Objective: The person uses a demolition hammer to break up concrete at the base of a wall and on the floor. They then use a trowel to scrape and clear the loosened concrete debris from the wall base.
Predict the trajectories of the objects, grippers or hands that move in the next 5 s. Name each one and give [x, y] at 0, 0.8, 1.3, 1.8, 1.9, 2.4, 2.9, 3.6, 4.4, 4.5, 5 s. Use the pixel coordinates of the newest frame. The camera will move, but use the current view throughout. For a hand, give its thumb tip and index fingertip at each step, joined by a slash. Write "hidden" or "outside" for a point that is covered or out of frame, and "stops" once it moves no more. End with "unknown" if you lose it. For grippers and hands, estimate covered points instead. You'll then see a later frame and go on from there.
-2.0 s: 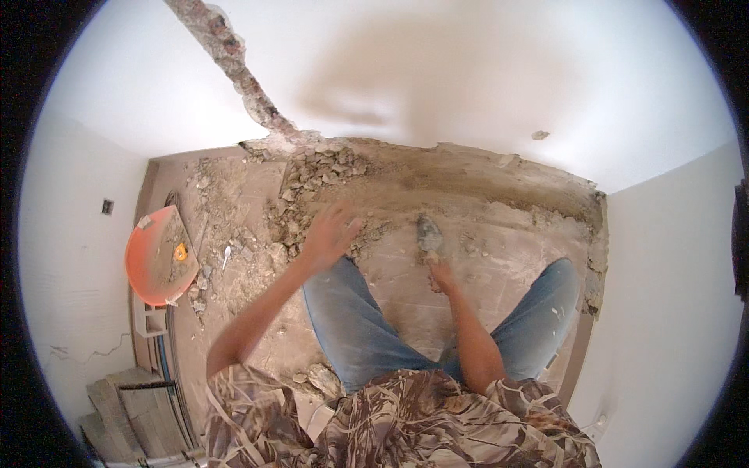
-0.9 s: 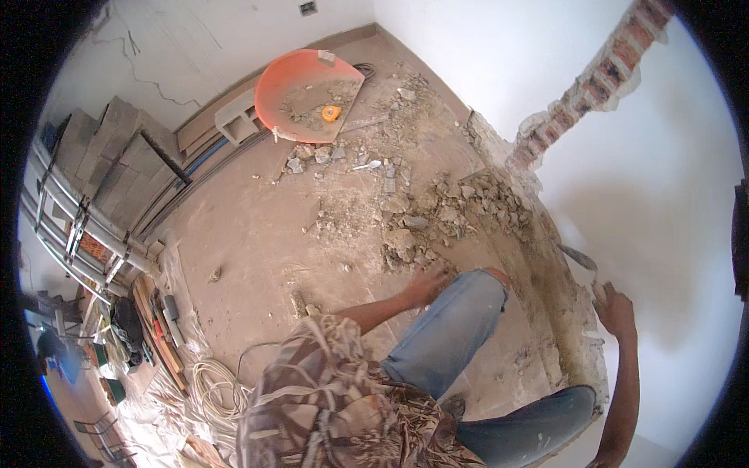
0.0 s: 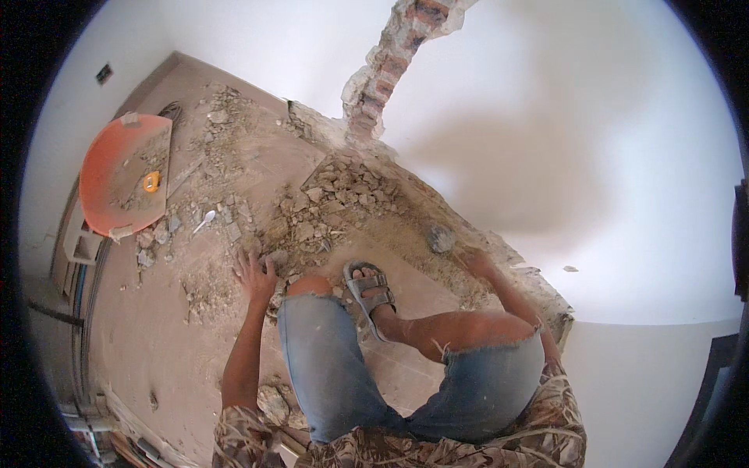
metal trowel with wooden handle: [444, 241] [422, 216] [408, 211] [394, 206] [365, 212] [408, 202] [378, 185] [349, 193] [350, 191] [344, 194] [309, 203]
pile of concrete rubble: [348, 193] [348, 193] [348, 193] [344, 200] [331, 200] [316, 210] [312, 208] [302, 219] [298, 218] [297, 219] [291, 228]
left hand: [266, 260]/[250, 249] [264, 261]/[248, 249] [281, 264]/[264, 254] [262, 260]/[250, 253] [260, 261]/[249, 254] [260, 254]/[246, 249] [263, 255]/[249, 252] [262, 255]/[248, 251] [261, 254]/[247, 251] [260, 254]/[245, 252] [254, 256]/[237, 248]
right hand: [453, 255]/[459, 247] [432, 233]/[436, 228] [422, 205]/[423, 198] [399, 215]/[400, 206] [381, 228]/[379, 214] [418, 228]/[422, 216] [390, 212]/[395, 201] [365, 222]/[362, 206] [366, 223]/[369, 209] [367, 224]/[369, 206] [330, 240]/[330, 227]

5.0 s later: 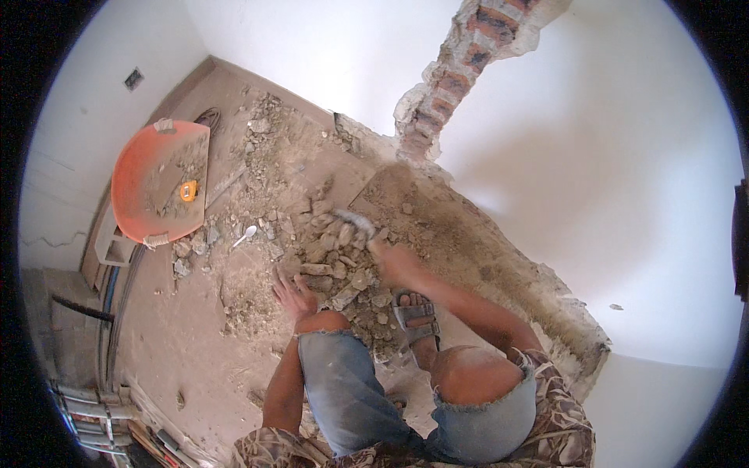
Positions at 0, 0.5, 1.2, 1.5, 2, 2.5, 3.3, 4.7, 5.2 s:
metal trowel with wooden handle: [357, 223] [462, 234] [431, 219] [425, 205] [370, 249] [481, 271] [374, 233] [382, 191] [393, 199]
pile of concrete rubble: [337, 250] [343, 262] [343, 262] [343, 262] [337, 266] [344, 271] [338, 269] [321, 273] [321, 273]
left hand: [296, 274]/[279, 265] [267, 301]/[258, 292] [341, 343]/[329, 320] [349, 342]/[337, 318] [361, 337]/[349, 314] [358, 342]/[347, 317] [345, 344]/[333, 321] [316, 355]/[303, 334] [320, 355]/[306, 333]
right hand: [377, 263]/[378, 249] [464, 264]/[469, 254] [441, 245]/[445, 231] [429, 236]/[432, 223] [387, 281]/[388, 266] [475, 296]/[473, 296] [389, 275]/[387, 264] [403, 219]/[402, 206] [407, 237]/[404, 218]

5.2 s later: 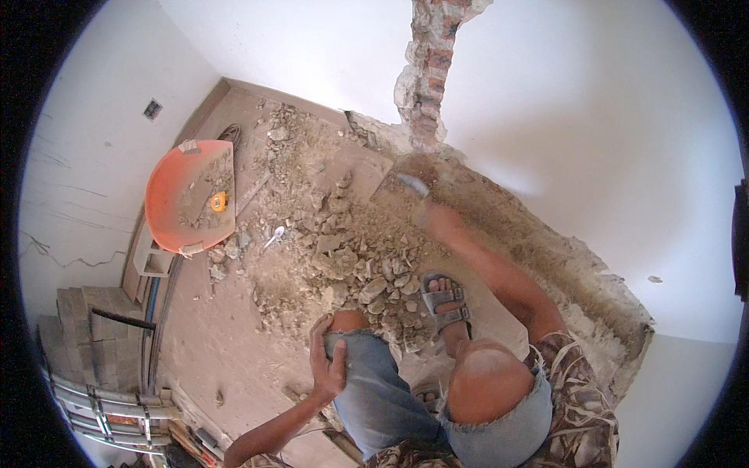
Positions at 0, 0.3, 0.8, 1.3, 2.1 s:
metal trowel with wooden handle: [413, 186] [395, 215] [436, 265] [584, 347] [702, 251]
left hand: [342, 342]/[329, 321] [346, 341]/[334, 319] [388, 328]/[376, 302] [437, 306]/[429, 280] [552, 148]/[542, 113]
right hand: [432, 223]/[427, 204] [423, 264]/[417, 239] [458, 298]/[454, 273] [550, 386]/[559, 369] [680, 328]/[673, 307]

